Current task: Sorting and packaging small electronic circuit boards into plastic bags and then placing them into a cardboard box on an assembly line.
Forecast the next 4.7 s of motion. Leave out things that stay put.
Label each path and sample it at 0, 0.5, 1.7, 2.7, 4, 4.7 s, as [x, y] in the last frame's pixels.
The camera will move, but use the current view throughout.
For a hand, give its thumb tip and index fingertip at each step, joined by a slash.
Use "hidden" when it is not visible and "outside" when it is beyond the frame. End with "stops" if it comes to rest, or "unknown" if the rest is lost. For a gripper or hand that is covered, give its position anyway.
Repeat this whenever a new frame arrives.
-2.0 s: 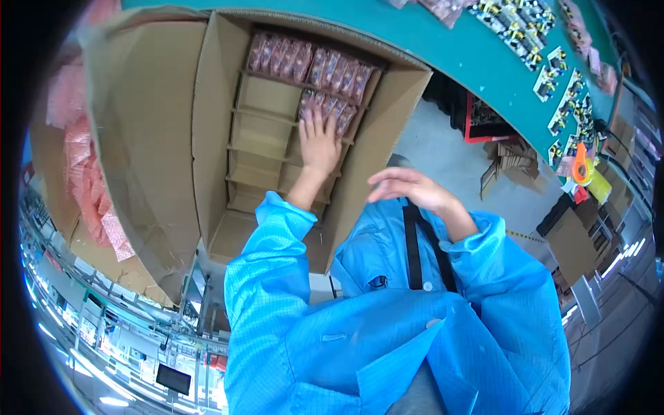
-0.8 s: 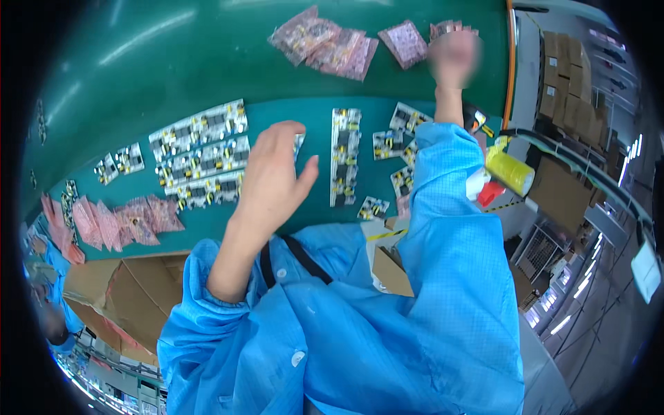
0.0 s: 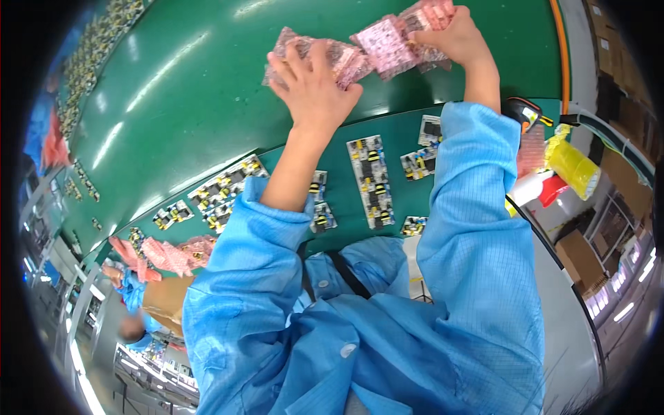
stack of pink bagged circuit boards: [431, 29] [394, 42] stops
bunch of pink bagged circuit boards: [316, 60] [294, 57] [278, 63] [262, 130] [244, 84] [258, 77]
circuit board in pink bubble bag: [385, 47] [385, 47] [385, 47] [385, 47] [385, 47] [358, 57]
left hand: [348, 86]/[321, 45] [317, 72]/[277, 34] [255, 67]/[253, 56] [244, 129]/[274, 109] [222, 99]/[229, 88] [283, 91]/[243, 82]
right hand: [417, 34]/[449, 14] [376, 55]/[422, 31] [282, 65]/[318, 57] [284, 153]/[254, 136] [245, 93]/[266, 64] [362, 64]/[401, 46]

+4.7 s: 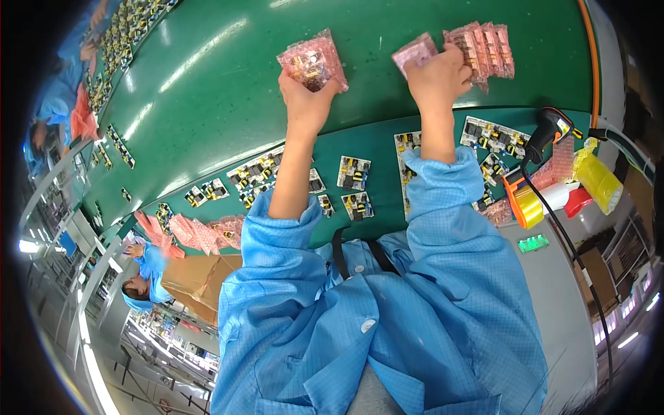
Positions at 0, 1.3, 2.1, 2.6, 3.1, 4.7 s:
stack of pink bagged circuit boards: [482, 50] [482, 50] [491, 44] [476, 48] [317, 172] [283, 71]
bunch of pink bagged circuit boards: [312, 62] [325, 55] [339, 58] [339, 58] [339, 58] [369, 51]
circuit board in pink bubble bag: [415, 54] [376, 51] [399, 47] stops
left hand: [336, 79]/[295, 66] [343, 69]/[306, 59] [353, 103]/[354, 91] [425, 57]/[423, 35] [305, 127]/[334, 113] [310, 72]/[269, 54]
right hand: [413, 61]/[451, 47] [372, 55]/[390, 40] [476, 38]/[511, 49] [483, 43]/[483, 38] [327, 123]/[324, 120] [377, 56]/[394, 43]

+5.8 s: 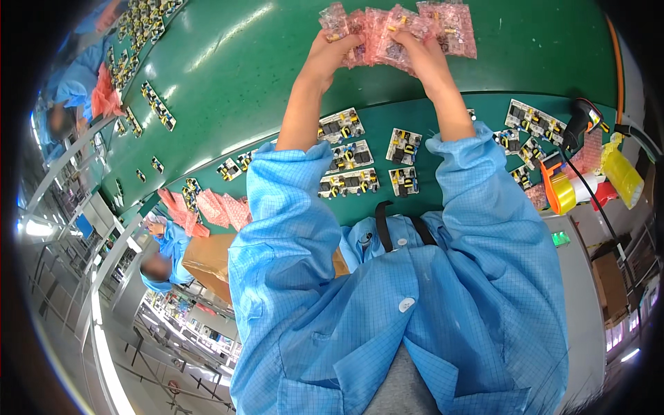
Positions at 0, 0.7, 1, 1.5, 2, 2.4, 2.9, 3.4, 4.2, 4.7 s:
stack of pink bagged circuit boards: [351, 34] [339, 167] [335, 218] [352, 347] [334, 358] [323, 358] [305, 352] [309, 350] [323, 257] [340, 241]
bunch of pink bagged circuit boards: [403, 38] [433, 143] [397, 227] hidden hidden hidden hidden hidden hidden hidden
left hand: [360, 38]/[350, 29] [319, 170]/[339, 123] [328, 222]/[339, 169] [359, 331]/[382, 330] [324, 347]/[357, 354] [337, 350]/[342, 339] [320, 338]/[317, 322] [324, 338]/[316, 324] [324, 253]/[319, 245] [338, 241]/[334, 235]
right hand: [394, 35]/[401, 27] [456, 139]/[439, 127] [406, 233]/[402, 189] [453, 381]/[424, 346] [443, 44]/[449, 32] [379, 383]/[360, 325] [332, 337]/[323, 311] [331, 332]/[317, 309] [327, 243]/[336, 231] [355, 231]/[360, 227]

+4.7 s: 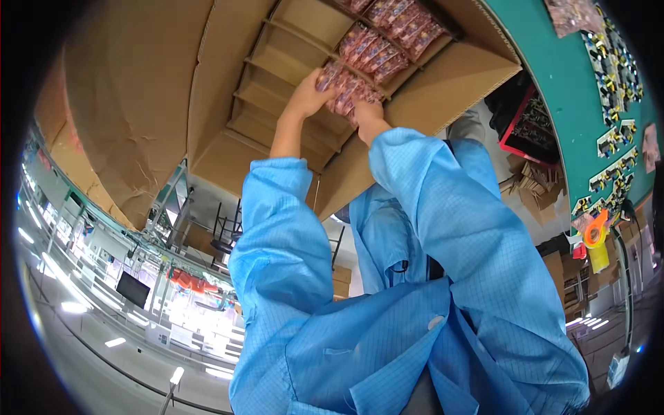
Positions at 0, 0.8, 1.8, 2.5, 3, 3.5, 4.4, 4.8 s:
circuit board in pink bubble bag: hidden hidden hidden hidden hidden [592, 131] [590, 122] [585, 119]
left hand: [340, 87]/[335, 73] [361, 108]/[350, 77] [585, 108]/[577, 122] [597, 106]/[588, 114] [562, 27]/outside [535, 13]/outside unknown
right hand: [358, 94]/[363, 96] [391, 160]/[370, 151] [644, 165]/[641, 166] [646, 139]/[643, 132] unknown

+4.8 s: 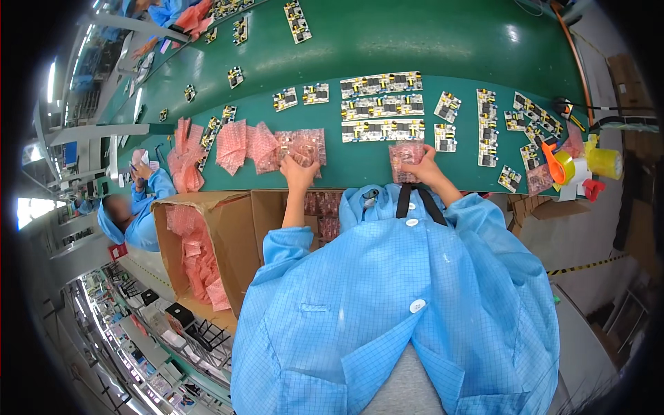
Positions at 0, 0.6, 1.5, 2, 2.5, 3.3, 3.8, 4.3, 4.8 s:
circuit board in pink bubble bag: [406, 162] [398, 157] [415, 220] [433, 260] [417, 304] [303, 242] [307, 222] stops
small bunch of pink bagged circuit boards: [303, 148] [374, 159] [388, 219] [406, 255] [396, 304] [291, 241] [299, 220] [294, 223] [294, 225]
left hand: [316, 163]/[292, 153] [382, 164]/[378, 148] [398, 243]/[393, 195] [414, 277]/[414, 233] [405, 321]/[402, 286] [297, 244]/[290, 233] [301, 224]/[295, 217] [323, 234]/[311, 222] [319, 223]/[309, 222]
right hand: [399, 166]/[424, 147] [393, 161]/[410, 148] [430, 214]/[426, 188] [432, 278]/[442, 230] [426, 305]/[420, 280] [304, 227]/[310, 228] [317, 223]/[318, 223] [329, 247]/[326, 240] [354, 251]/[347, 245]

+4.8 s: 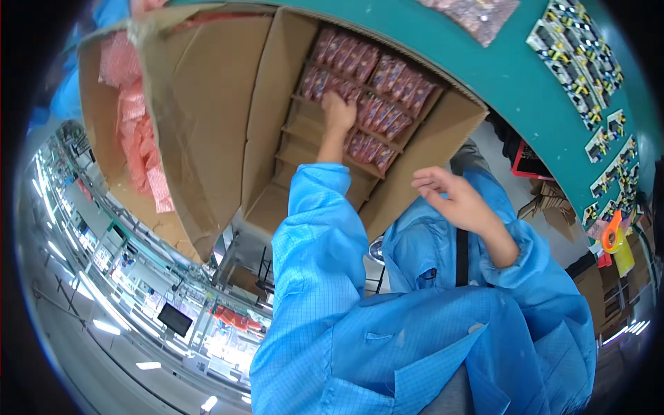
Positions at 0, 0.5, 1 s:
left hand: [358, 97]/[341, 87] [331, 95]/[325, 91] [338, 90]/[331, 90]
right hand: [436, 192]/[426, 175] [561, 188]/[557, 183] [528, 213]/[525, 208]

